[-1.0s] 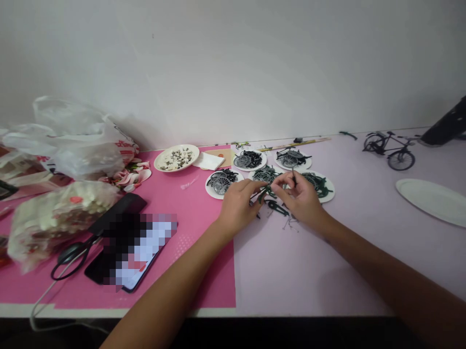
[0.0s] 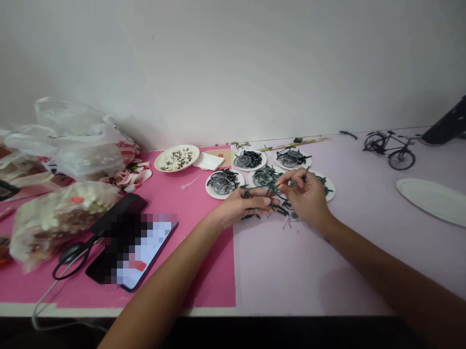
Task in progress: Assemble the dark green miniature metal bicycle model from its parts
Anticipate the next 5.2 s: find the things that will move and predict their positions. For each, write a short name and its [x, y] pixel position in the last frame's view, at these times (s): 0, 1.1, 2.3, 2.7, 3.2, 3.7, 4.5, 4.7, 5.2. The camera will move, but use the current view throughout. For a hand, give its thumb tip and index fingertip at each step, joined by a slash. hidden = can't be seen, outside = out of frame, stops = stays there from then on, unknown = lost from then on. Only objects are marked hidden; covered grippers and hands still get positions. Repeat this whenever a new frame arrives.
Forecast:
dark green miniature bicycle frame: [262, 192] [234, 173] [234, 173] [237, 175] [244, 178] [246, 180] [246, 181] [245, 178] [243, 176]
miniature spoked bicycle wheel: hidden [242, 208] [247, 199] [258, 184] [263, 182] [263, 182] [263, 181] [261, 179] [259, 177]
left hand: [274, 203]/[275, 200] [246, 176]/[240, 180] [249, 177]/[242, 181] [247, 176]/[244, 179] [254, 181]/[250, 184] [257, 184]/[252, 187] [258, 185]/[252, 190] [257, 182]/[250, 187] [255, 181]/[249, 187]
right hand: [279, 183]/[301, 190] [244, 221]/[244, 210] [249, 209]/[252, 197] [266, 194]/[271, 198] [270, 190]/[276, 195] [270, 190]/[275, 195] [268, 192]/[275, 196] [270, 189]/[275, 189] [271, 191]/[284, 190]

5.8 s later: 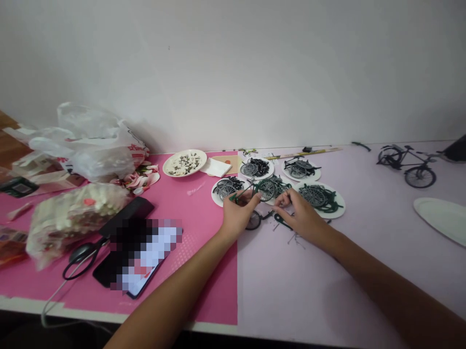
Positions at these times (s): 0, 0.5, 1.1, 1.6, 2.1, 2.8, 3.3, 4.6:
small black screwdriver: hidden [293, 210] [285, 210] hidden hidden hidden [290, 191] [286, 204]
dark green miniature chain guard: [282, 220] hidden hidden [278, 216] [294, 215] hidden hidden hidden
right hand: [275, 207]/[289, 206] [278, 220]/[293, 213] [275, 218]/[287, 216] [280, 216]/[290, 212] [298, 206]/[306, 207] [287, 210]/[293, 214] [272, 206]/[288, 206] [268, 211]/[285, 208]

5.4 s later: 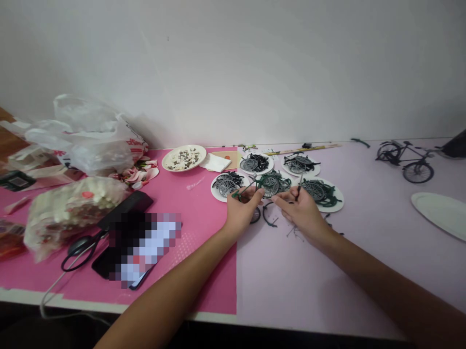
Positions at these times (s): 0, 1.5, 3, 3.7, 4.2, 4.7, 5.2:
small black screwdriver: [299, 187] [321, 179] [322, 179] [335, 164] [346, 152] [348, 217] [352, 216]
left hand: [265, 189]/[261, 196] [277, 197]/[269, 194] [275, 196]/[267, 195] [275, 196]/[269, 195] [275, 194]/[267, 193] [275, 195]/[267, 194] [271, 192]/[262, 193]
right hand: [271, 196]/[294, 195] [278, 192]/[301, 190] [282, 188]/[304, 190] [310, 170]/[302, 185] [347, 157]/[331, 164] [349, 218]/[348, 219] [309, 208]/[310, 172]

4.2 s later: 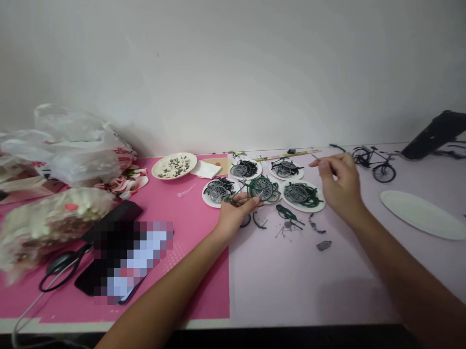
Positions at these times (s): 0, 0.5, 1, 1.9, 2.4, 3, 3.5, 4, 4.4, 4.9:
small black screwdriver: [317, 159] [328, 216] [330, 215] [335, 213] stops
white oval plate of green bicycle parts: [303, 196] [303, 196] [300, 195] [321, 182] stops
right hand: [321, 163]/[310, 168] [330, 217]/[329, 218] [295, 210]/[295, 176] [306, 185]/[315, 168] [283, 231]/[284, 222] [280, 219]/[283, 217] [279, 217]/[278, 215] [276, 216]/[277, 214] [265, 222]/[265, 223] [277, 211]/[275, 219]

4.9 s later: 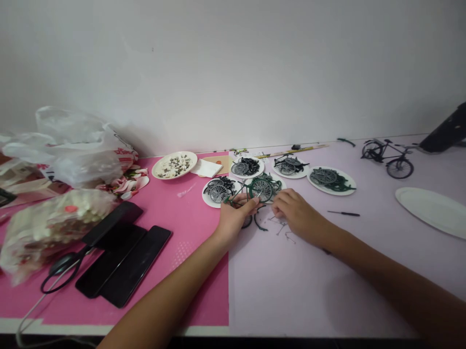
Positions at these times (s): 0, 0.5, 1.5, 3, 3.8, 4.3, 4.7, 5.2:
dark green miniature bicycle frame: [245, 192] [245, 192] [243, 190] [245, 192] [251, 202] [254, 203] [256, 205] [259, 206]
miniature spoked bicycle wheel: [261, 190] [261, 190] [259, 188] [260, 191] [265, 196] [269, 198] stops
tiny metal axle screw: hidden hidden hidden [280, 234] [272, 204] stops
left hand: [263, 199]/[255, 199] [263, 199]/[255, 199] [260, 196]/[252, 198] [260, 198]/[254, 199] [266, 205]/[258, 210] [269, 208]/[261, 212] [271, 209]/[265, 213] [272, 211]/[268, 214]
right hand: [281, 211]/[278, 219] [286, 209]/[285, 215] [275, 214]/[272, 219] [285, 237]/[291, 241] [277, 207]/[275, 205] [278, 204]/[278, 198] [281, 204]/[275, 200] [282, 204]/[273, 204]

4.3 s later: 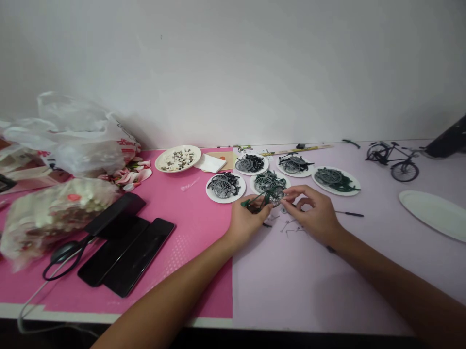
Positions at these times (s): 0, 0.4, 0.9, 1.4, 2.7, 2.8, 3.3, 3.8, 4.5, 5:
left hand: [274, 204]/[267, 208] [277, 206]/[271, 209] [278, 208]/[274, 210] [278, 208]/[273, 210] [275, 207]/[273, 207] [274, 207]/[273, 207] [277, 211]/[276, 207] [274, 208]/[273, 206] stops
right hand: [284, 201]/[284, 195] [286, 201]/[281, 197] [288, 201]/[279, 201] [290, 203]/[286, 211] [287, 194]/[283, 190] [288, 193]/[283, 185] [290, 192]/[285, 190] [288, 193]/[289, 194] [282, 199]/[285, 206] [283, 201]/[286, 205]

